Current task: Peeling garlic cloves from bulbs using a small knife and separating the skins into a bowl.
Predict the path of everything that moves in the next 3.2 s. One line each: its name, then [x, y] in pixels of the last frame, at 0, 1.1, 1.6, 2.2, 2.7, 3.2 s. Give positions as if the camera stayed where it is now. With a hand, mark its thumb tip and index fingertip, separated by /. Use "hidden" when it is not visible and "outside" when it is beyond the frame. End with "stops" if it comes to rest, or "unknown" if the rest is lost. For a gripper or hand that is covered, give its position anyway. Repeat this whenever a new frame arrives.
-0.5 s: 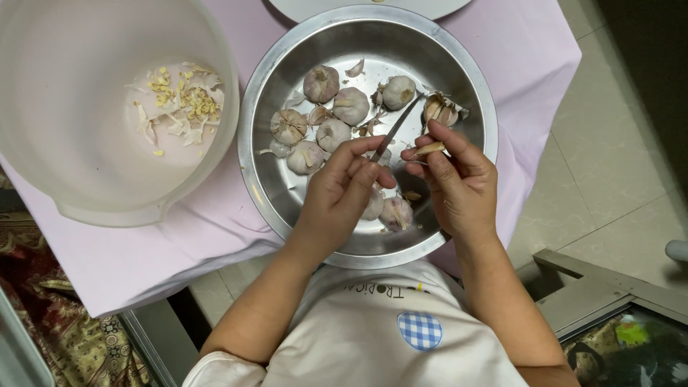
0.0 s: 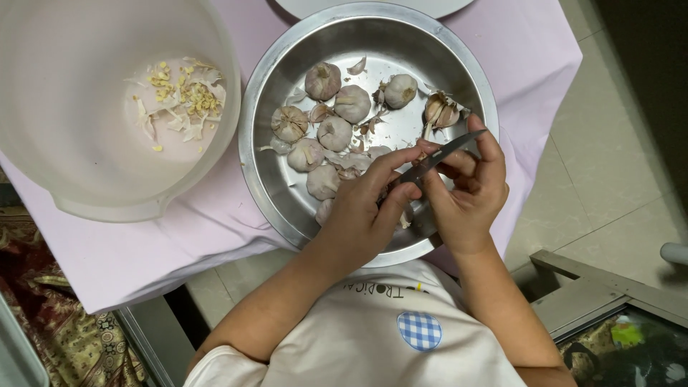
small paring knife: [421, 169] [421, 154] [400, 165] [379, 157] [410, 167] [423, 165]
garlic clove: [421, 157] hidden [420, 151] [434, 147] stops
left hand: [408, 185]/[419, 150] [407, 169]/[422, 137] [398, 171]/[412, 150] [374, 165]/[386, 139] [401, 182]/[413, 148] [409, 184]/[427, 150]
right hand: [422, 164]/[478, 120] [427, 154]/[502, 111] [420, 157]/[479, 111] [438, 151]/[448, 137] stops

